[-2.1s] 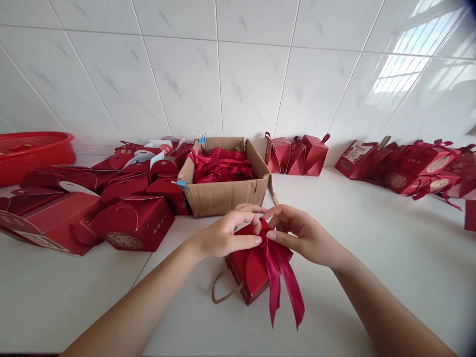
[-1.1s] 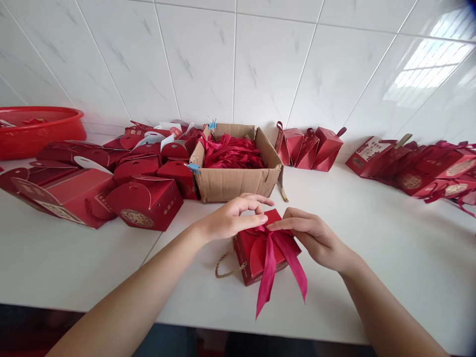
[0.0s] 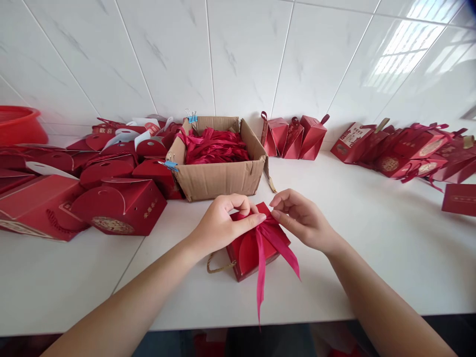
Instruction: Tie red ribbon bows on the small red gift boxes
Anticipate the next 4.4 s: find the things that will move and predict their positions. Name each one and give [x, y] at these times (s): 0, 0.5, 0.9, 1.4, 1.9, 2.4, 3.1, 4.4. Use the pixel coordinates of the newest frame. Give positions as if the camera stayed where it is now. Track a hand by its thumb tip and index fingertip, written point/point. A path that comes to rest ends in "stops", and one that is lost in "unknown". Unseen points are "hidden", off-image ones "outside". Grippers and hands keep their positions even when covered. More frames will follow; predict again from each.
red gift box with rope handle: [254, 246] [254, 250] [253, 252] [253, 253] [248, 253] [249, 252] [248, 257] [266, 254]
red satin ribbon bow: [264, 224] [264, 227] [265, 230] [264, 231] [258, 233] [260, 234] [261, 235] [264, 227]
left hand: [266, 216]/[236, 221] [266, 222]/[234, 221] [266, 227]/[233, 224] [263, 210]/[244, 230] [261, 209]/[257, 230] [262, 214]/[249, 234] [261, 230]/[246, 237] [267, 217]/[259, 225]
right hand: [275, 213]/[272, 210] [279, 215]/[279, 205] [286, 212]/[288, 202] [285, 211]/[280, 208] [257, 232]/[257, 232] [261, 232]/[261, 236] [261, 231]/[261, 236] [270, 219]/[287, 229]

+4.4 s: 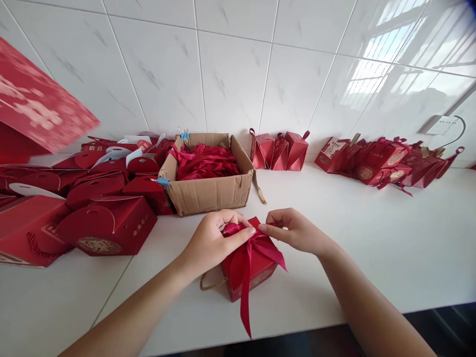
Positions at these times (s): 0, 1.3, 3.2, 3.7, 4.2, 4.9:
red gift box with rope handle: [249, 262] [244, 258] [416, 201] stops
red satin ribbon bow: [253, 239] [245, 231] hidden hidden hidden hidden
red floral gift box with Chinese characters: [37, 109] [37, 109] [37, 109] [86, 142] [245, 235] [247, 239]
left hand: [255, 229]/[249, 237] [253, 231]/[236, 236] unknown
right hand: [258, 231]/[275, 239] [263, 211]/[268, 224] [90, 172]/[151, 116] [130, 117]/[130, 107] [286, 177]/[281, 162] [273, 198]/[260, 201]

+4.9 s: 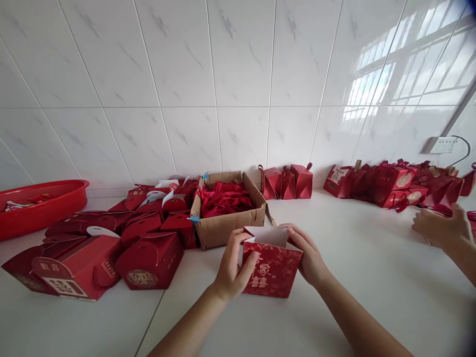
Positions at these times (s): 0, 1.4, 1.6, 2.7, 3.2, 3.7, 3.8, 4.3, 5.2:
red floral gift box with Chinese characters: [269, 264] [266, 270] [262, 270] hidden hidden [260, 267] [261, 272] stops
gold strap handle: hidden hidden hidden hidden hidden [263, 202] [269, 208] [281, 221] [288, 229]
left hand: [253, 252]/[252, 238] [255, 250]/[256, 249] [254, 246]/[247, 225] unknown
right hand: [287, 228]/[276, 230] [280, 246]/[276, 242] [275, 250]/[269, 242] [258, 200]/[260, 197] unknown

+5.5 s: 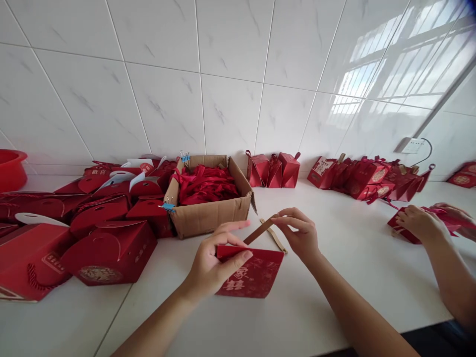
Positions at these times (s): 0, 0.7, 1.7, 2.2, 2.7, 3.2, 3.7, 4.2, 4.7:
red floral gift box with Chinese characters: [249, 272] [259, 282] [264, 284] [253, 272] [249, 258] [254, 258] [260, 264] [266, 255] [279, 244]
gold strap handle: [258, 232] [263, 250] [265, 261] [275, 242] [265, 262] [260, 269] [261, 275] [250, 258] [250, 236]
left hand: [248, 253]/[246, 255] [257, 265]/[253, 266] [260, 271]/[257, 273] [251, 251]/[250, 254] [247, 249]/[251, 245] [252, 259]/[259, 248] [257, 274]/[261, 263] [253, 259]/[244, 239] [240, 242]/[239, 242]
right hand: [276, 221]/[271, 222] [267, 248]/[267, 245] [267, 255]/[265, 260] [283, 233]/[284, 232] [278, 256]/[269, 254] [274, 254]/[259, 259] [264, 266]/[271, 257] [266, 253]/[279, 253] [282, 241]/[293, 241]

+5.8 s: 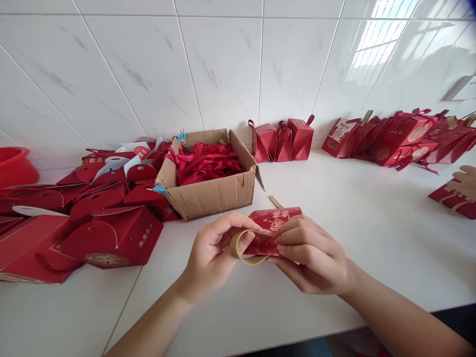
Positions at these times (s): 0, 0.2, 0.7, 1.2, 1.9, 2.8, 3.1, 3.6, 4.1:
red floral gift box with Chinese characters: [274, 228] [272, 229] [270, 229] [267, 230] [267, 233] [265, 231] [265, 226] [269, 232] [265, 232]
gold strap handle: [245, 250] [246, 255] [249, 260] [246, 260] [251, 285] [255, 274] [256, 268] [256, 251] [260, 250]
left hand: [255, 236]/[260, 235] [257, 239]/[264, 241] [261, 249]/[269, 248] [258, 247]/[266, 245] [259, 272]/[274, 266] [260, 261]/[267, 263] [257, 252]/[268, 257] [251, 246]/[256, 244] [253, 246]/[258, 241]
right hand: [274, 256]/[277, 264] [274, 256]/[277, 265] [275, 254]/[277, 262] [272, 260]/[272, 271] [274, 257]/[273, 265] [277, 254]/[277, 261] [277, 249]/[275, 257] [270, 252]/[261, 239] [273, 249]/[270, 251]

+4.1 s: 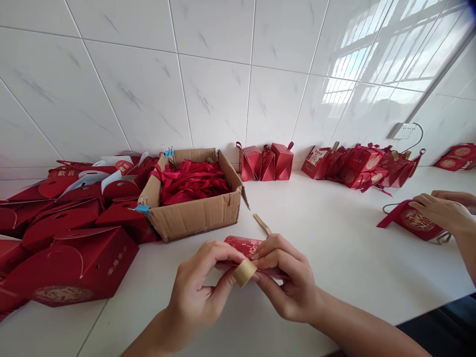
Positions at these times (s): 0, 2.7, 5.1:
red floral gift box with Chinese characters: [250, 254] [298, 163] [298, 163]
gold strap handle: [245, 272] [300, 145] [300, 145]
red petal-top gift box with gold emblem: [76, 265] [76, 265] [213, 245]
left hand: [238, 268]/[243, 263] [226, 245]/[222, 229] [202, 298]/[174, 257]
right hand: [257, 271]/[254, 273] [291, 182]/[293, 179] [278, 226]/[275, 225]

